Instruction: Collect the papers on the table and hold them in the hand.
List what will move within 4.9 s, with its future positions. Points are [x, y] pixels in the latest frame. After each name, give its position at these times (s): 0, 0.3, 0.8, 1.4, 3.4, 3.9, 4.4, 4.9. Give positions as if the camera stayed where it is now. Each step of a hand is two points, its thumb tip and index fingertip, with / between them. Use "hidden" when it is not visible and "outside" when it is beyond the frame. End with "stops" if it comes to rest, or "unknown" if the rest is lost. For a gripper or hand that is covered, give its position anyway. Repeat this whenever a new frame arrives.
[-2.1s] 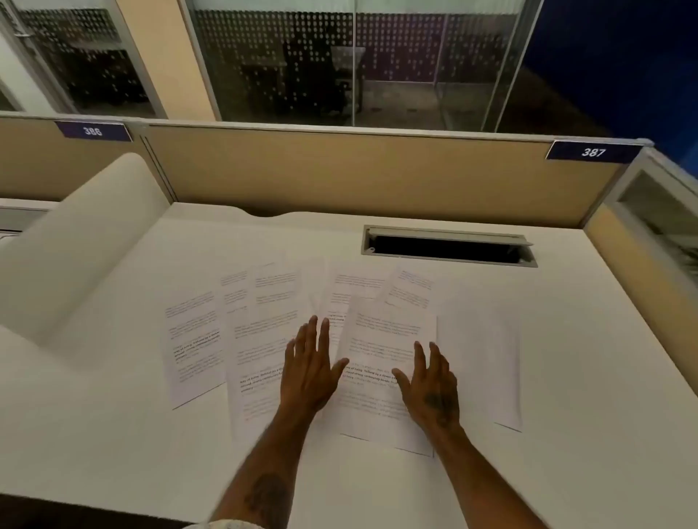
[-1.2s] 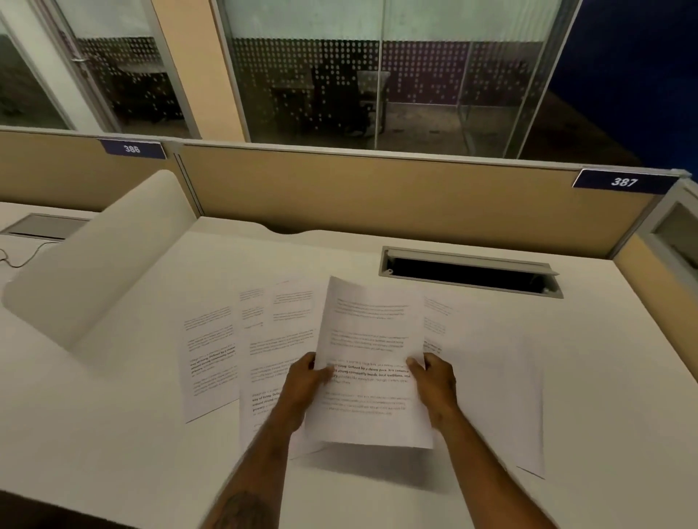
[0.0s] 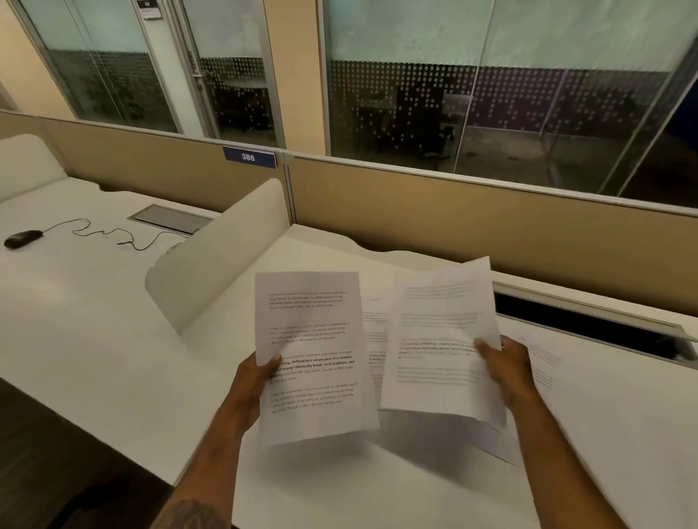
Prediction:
stack of printed papers: [314, 356] [337, 348] [399, 356] [398, 358] [384, 351] [374, 352] [375, 345] [369, 339]
printed paper sheet: [442, 344] [427, 321] hidden hidden hidden hidden hidden hidden
paper sheet with blank back: [622, 464] [622, 464] [622, 464] [607, 462] hidden [513, 381] [513, 378] [471, 337]
left hand: [285, 357]/[286, 348] [312, 349]/[315, 338] [368, 348]/[370, 343] [369, 355]/[370, 346] [358, 350]/[356, 341] [347, 353]/[348, 344] [348, 345]/[349, 337] [349, 340]/[350, 333]
right hand: [475, 339]/[481, 339] [451, 325]/[451, 326] [435, 345]/[445, 341] [620, 521]/outside unknown

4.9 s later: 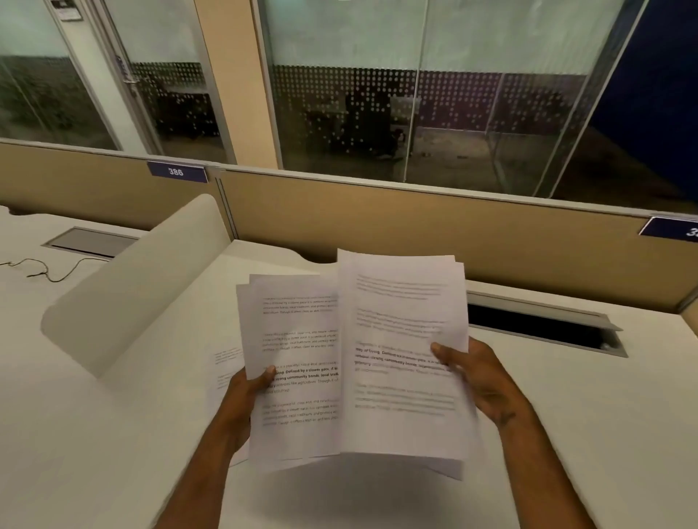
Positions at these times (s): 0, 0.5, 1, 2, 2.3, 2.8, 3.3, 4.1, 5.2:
stack of printed papers: [299, 369] [301, 380] [270, 380] [286, 374] [257, 370] [222, 370] [202, 372] [199, 376] [196, 360]
paper sheet with blank back: [369, 346] [369, 346] [369, 346] [369, 346] [369, 346] [384, 389] [388, 364] [371, 420] [351, 350]
left hand: [277, 371]/[281, 362] [268, 383]/[272, 374] [235, 393]/[241, 383] [232, 375]/[254, 371] [220, 385]/[226, 376] [184, 385]/[192, 373] [162, 387]/[171, 373] [159, 391]/[166, 378] [155, 373]/[162, 364]
right hand: [431, 348]/[427, 338] [339, 353]/[361, 338] [433, 413]/[463, 416] [320, 362]/[329, 359] [394, 389]/[416, 389] [409, 416]/[426, 418] [358, 392]/[358, 382] [387, 425]/[408, 423] [362, 337]/[369, 330]

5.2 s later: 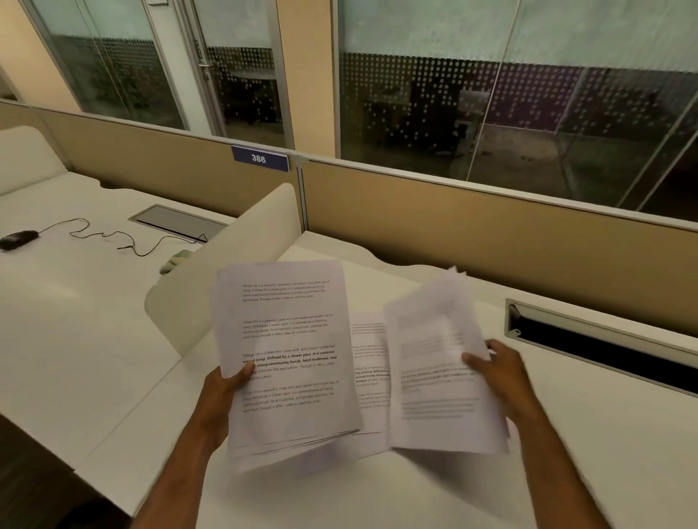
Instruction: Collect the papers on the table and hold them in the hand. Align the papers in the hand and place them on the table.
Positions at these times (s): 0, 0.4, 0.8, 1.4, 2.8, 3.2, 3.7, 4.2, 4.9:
stack of printed papers: [288, 358] [290, 358] [293, 364] [248, 353] [233, 369] [332, 374] [462, 431] [541, 455] [548, 453]
paper sheet with blank back: [445, 369] [382, 354] hidden hidden hidden hidden hidden hidden hidden
printed paper sheet: [371, 371] [371, 371] [371, 371] [375, 366] [361, 329] [340, 397] hidden hidden hidden
left hand: [252, 367]/[256, 358] [264, 366]/[270, 357] [247, 357]/[262, 353] [215, 363]/[217, 354] [195, 382]/[201, 371] [283, 381]/[290, 370] [427, 430]/[425, 422] [498, 449]/[487, 423] [498, 378]/[498, 380]
right hand: [462, 357]/[469, 350] [402, 345]/[400, 335] [338, 339]/[347, 332] [409, 376]/[438, 366] [417, 334]/[423, 328] [400, 382]/[396, 371] [511, 430]/[515, 413] [608, 445]/[602, 417] [626, 408]/[599, 402]

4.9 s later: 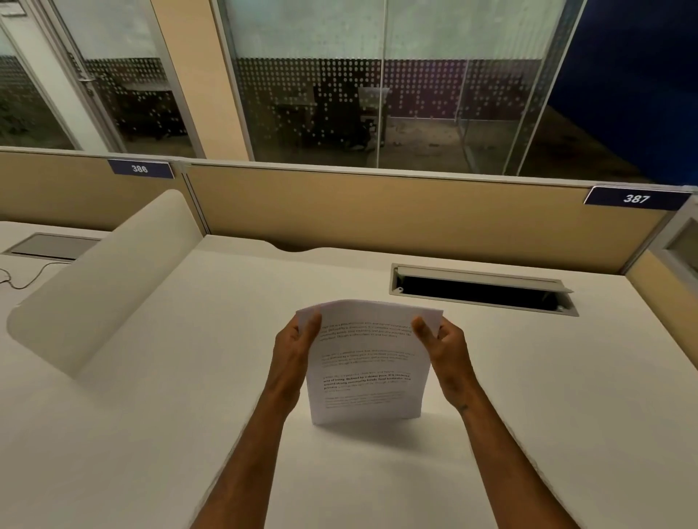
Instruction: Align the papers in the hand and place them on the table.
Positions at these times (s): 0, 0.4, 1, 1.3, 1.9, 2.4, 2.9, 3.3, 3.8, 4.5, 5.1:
stack of printed papers: [368, 362] [365, 357] [339, 326] [361, 332] [375, 351] [373, 369] [364, 334] [363, 329] [353, 344] [351, 341] [346, 306]
left hand: [318, 313]/[334, 318] [318, 324]/[329, 327] [284, 322]/[287, 316] [313, 340]/[313, 333] [311, 328]/[321, 326] [315, 372]/[320, 366] [332, 286]/[335, 292] [316, 286]/[273, 252] [302, 324]/[312, 319] [305, 390]/[314, 388] [302, 343]/[305, 354]
right hand: [412, 314]/[407, 317] [406, 326]/[397, 323] [417, 360]/[410, 354] [418, 341]/[414, 331] [435, 343]/[428, 336] [423, 365]/[418, 359] [395, 313]/[397, 272] [418, 282]/[405, 281] [402, 307]/[389, 303] [391, 379]/[381, 373] [386, 340]/[379, 344]

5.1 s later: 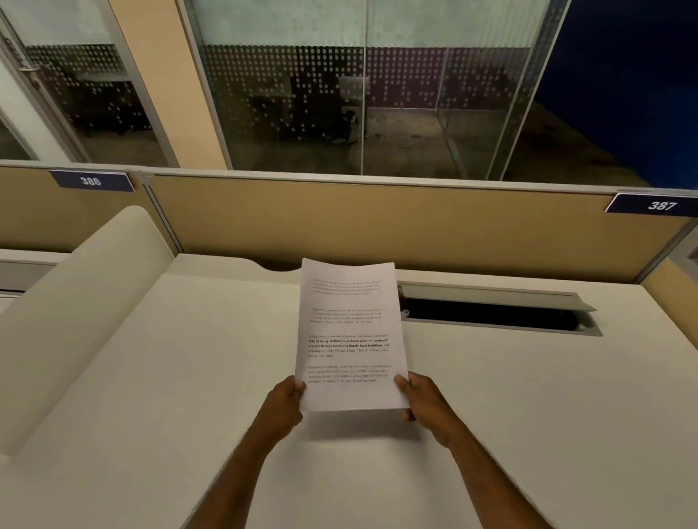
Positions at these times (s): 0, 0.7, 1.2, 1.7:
stack of printed papers: [350, 338] [346, 309] stops
left hand: [301, 386]/[304, 397] [302, 331]/[302, 342] [294, 345]/[299, 350] [297, 350]/[298, 351]
right hand: [399, 378]/[390, 380] [381, 335]/[376, 347] [383, 349]/[381, 352] [383, 353]/[387, 353]

